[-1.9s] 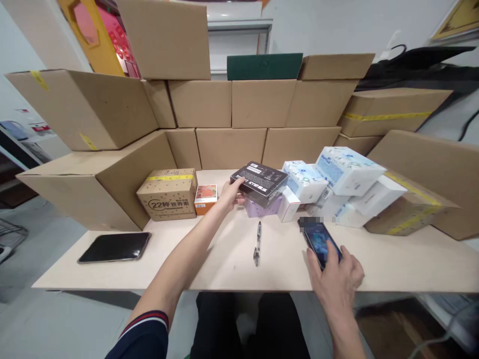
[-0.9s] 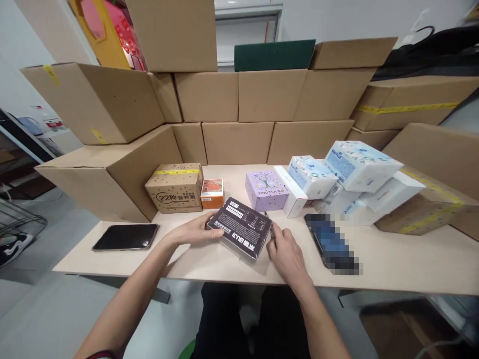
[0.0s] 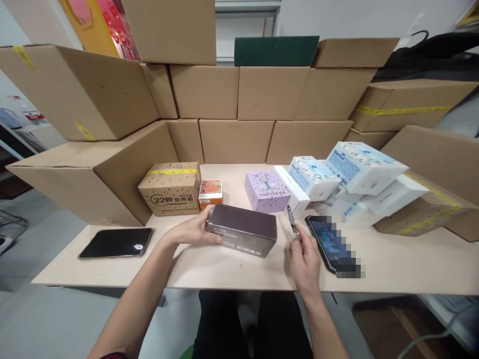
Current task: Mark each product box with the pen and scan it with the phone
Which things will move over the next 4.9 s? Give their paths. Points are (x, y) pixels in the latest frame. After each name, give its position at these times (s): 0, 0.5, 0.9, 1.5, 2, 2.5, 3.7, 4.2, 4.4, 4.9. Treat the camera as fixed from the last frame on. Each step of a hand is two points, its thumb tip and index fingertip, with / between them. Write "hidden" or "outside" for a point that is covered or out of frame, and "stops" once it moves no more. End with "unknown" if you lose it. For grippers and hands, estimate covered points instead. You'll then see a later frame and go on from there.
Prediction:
black snack box: (242, 229) (245, 219) (246, 218) (249, 245) (248, 250) (244, 247) (244, 247) (246, 248) (247, 248) (243, 238)
pen: (293, 224) (294, 226) (300, 237) (300, 238) (283, 226) (275, 220) (268, 220) (280, 222) (295, 236) (267, 234)
left hand: (218, 240)/(224, 210) (222, 232)/(222, 203) (223, 234)/(223, 208) (223, 232)/(226, 221) (229, 228)/(226, 226) (234, 227)/(231, 231) (234, 227)/(231, 231) (234, 227)/(231, 231) (233, 226)/(231, 230) (228, 218)/(227, 219)
right hand: (296, 238)/(295, 225) (294, 239)/(298, 225) (304, 239)/(297, 230) (294, 245)/(295, 233) (288, 217)/(273, 219) (263, 216)/(264, 223) (259, 218)/(258, 227) (273, 218)/(269, 220) (289, 232)/(286, 222) (291, 242)/(283, 226)

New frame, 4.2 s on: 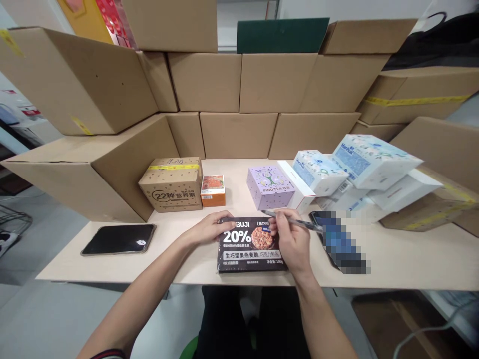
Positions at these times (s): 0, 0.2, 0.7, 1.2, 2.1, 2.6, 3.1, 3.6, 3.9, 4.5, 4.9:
black snack box: (251, 245) (252, 246) (248, 235) (249, 234) (235, 238) (235, 238) (235, 238) (235, 238) (235, 238) (247, 236) (248, 234)
pen: (291, 220) (306, 235) (276, 233) stops
rugged black scanner phone: (338, 241) (338, 241) (338, 241) (332, 239) (257, 235) (258, 235) (258, 235) (259, 234) (275, 236) (335, 244) (338, 245)
left hand: (238, 224)/(235, 227) (237, 223)/(234, 226) (232, 214)/(230, 215) (223, 208)/(225, 208) (234, 221)/(237, 205) (236, 222)/(238, 207) (235, 222)/(238, 207) (235, 222)/(237, 206) (234, 222)/(237, 206) (241, 262)/(250, 224) (229, 263)/(247, 228)
right hand: (279, 214)/(273, 216) (294, 228)/(291, 218) (296, 238)/(288, 222) (325, 246)/(348, 235) (254, 255)/(274, 229) (254, 255)/(273, 229) (254, 254)/(273, 228) (254, 255)/(273, 228) (269, 256)/(293, 231) (326, 253)/(352, 242) (329, 251)/(354, 242)

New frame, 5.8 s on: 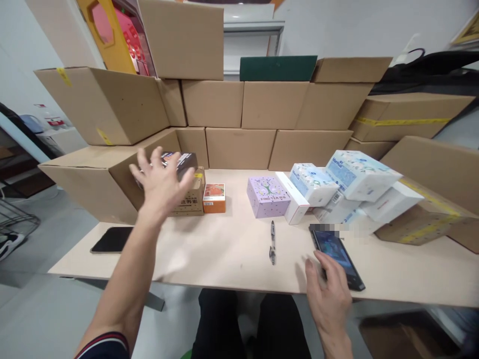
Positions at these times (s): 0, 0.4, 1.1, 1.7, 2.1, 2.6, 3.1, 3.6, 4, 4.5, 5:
black snack box: (176, 166) (166, 172) stops
purple patterned box: (268, 195) (269, 195) (249, 225) (258, 214) (259, 217) (258, 217) (256, 227) (257, 228) (255, 246) (269, 247) (267, 249)
pen: (272, 242) (272, 233) (296, 240) (296, 224) (296, 228) (296, 238) (297, 235) (301, 224) (335, 212) (298, 209) (281, 221)
left hand: (197, 175)/(189, 161) (268, 209)/(271, 195) (226, 223)/(229, 210) (238, 208)/(239, 200) (232, 213)/(233, 198) (234, 218)/(234, 201) (236, 235)/(239, 236) (235, 219)/(240, 209) (237, 231)/(241, 233) (264, 275)/(261, 254) (264, 276)/(263, 259)
right hand: (308, 262)/(313, 252) (272, 246)/(270, 234) (289, 240)/(290, 231) (285, 222)/(280, 222) (285, 226)/(281, 223) (294, 226)/(283, 219) (289, 225)/(281, 230) (296, 226)/(298, 213) (337, 223)/(305, 212) (281, 205)/(274, 208) (262, 224)/(263, 231)

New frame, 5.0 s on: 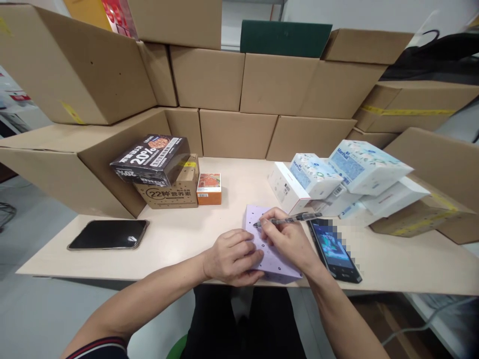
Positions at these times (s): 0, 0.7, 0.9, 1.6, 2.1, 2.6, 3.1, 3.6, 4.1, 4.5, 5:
purple patterned box: (268, 247) (269, 247) (270, 247) (265, 234) (260, 225) (262, 226) (248, 219) stops
pen: (288, 219) (287, 221) (287, 221) (301, 255) (284, 250) (287, 266) stops
rugged black scanner phone: (335, 250) (335, 250) (335, 250) (335, 250) (335, 250) (329, 248) (329, 252) (271, 237) stops
left hand: (263, 275)/(263, 257) (263, 274)/(264, 257) (263, 274)/(264, 256) (256, 261)/(258, 247) (252, 248)/(254, 236) (259, 250)/(257, 237) (253, 249)/(259, 238) (251, 247)/(257, 238) (252, 247)/(255, 232) stops
right hand: (262, 220)/(263, 227) (261, 221)/(264, 230) (260, 221)/(263, 230) (300, 247)/(287, 228) (286, 243)/(271, 231) (317, 258)/(341, 247) (323, 263)/(349, 248) (264, 257)/(291, 234) stops

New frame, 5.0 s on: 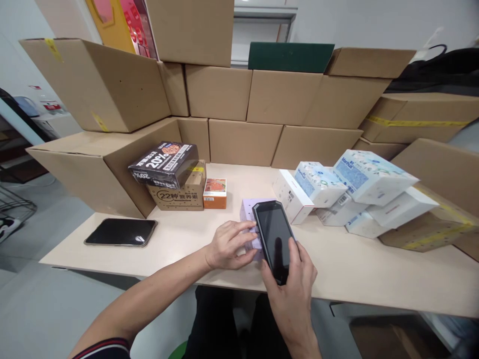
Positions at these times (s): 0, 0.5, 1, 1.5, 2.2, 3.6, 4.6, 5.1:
purple patterned box: (251, 222) (251, 222) (251, 222) (266, 225) (249, 194) (244, 190) stops
white power bank box: (293, 196) (293, 196) (293, 196) (293, 196) (293, 196) (258, 226) (247, 238) (253, 228)
pen: (288, 268) (288, 268) (288, 268) (288, 268) (288, 268) (288, 268) (288, 268) (291, 258)
rugged black scanner phone: (275, 240) (277, 244) (348, 273) (341, 263) (346, 267) stops
left hand: (255, 250)/(257, 237) (255, 250)/(255, 240) (257, 251)/(258, 241) (253, 245)/(256, 238) (238, 219)/(243, 208) (233, 207)/(227, 194) (227, 221)/(231, 210) (228, 222)/(235, 198)
right hand: (263, 262)/(290, 238) (267, 263)/(296, 239) (338, 287)/(372, 269) (332, 272)/(355, 260) (254, 212)/(253, 199) (279, 261)/(280, 249) (282, 265)/(279, 251) (288, 258)/(286, 242)

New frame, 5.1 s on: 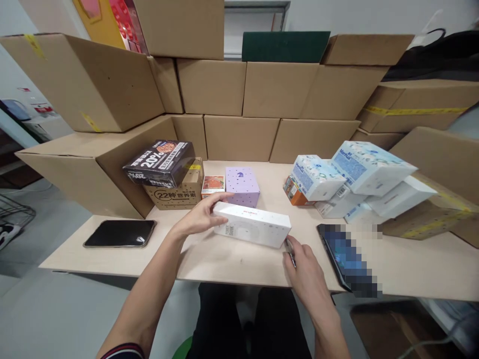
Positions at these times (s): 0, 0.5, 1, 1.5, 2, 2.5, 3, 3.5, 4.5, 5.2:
white power bank box: (251, 224) (256, 227) (259, 238) (255, 238) (255, 237) (254, 238) (259, 238) (260, 235) (261, 231) (246, 233)
pen: (290, 252) (292, 254) (324, 257) (284, 229) (270, 225) (267, 224) (297, 235) (293, 241) (287, 238) (287, 238)
rugged black scanner phone: (347, 259) (347, 259) (347, 259) (347, 259) (347, 259) (347, 259) (347, 259) (347, 259) (328, 253) (265, 236)
left hand: (227, 219)/(233, 195) (228, 238)/(246, 222) (238, 261)/(251, 230) (241, 264)/(245, 214) (241, 265)/(245, 217) (240, 264)/(244, 217) (241, 264)/(245, 216) (243, 259)/(247, 214) (246, 255)/(249, 215) (246, 222)/(248, 205)
right hand: (288, 252)/(286, 237) (287, 254)/(285, 254) (319, 252)/(320, 241) (270, 221)/(270, 222) (259, 221)/(260, 226) (259, 222)/(260, 227) (296, 230)/(296, 218) (304, 246)/(292, 228) (320, 264)/(351, 251) (257, 254)/(279, 233)

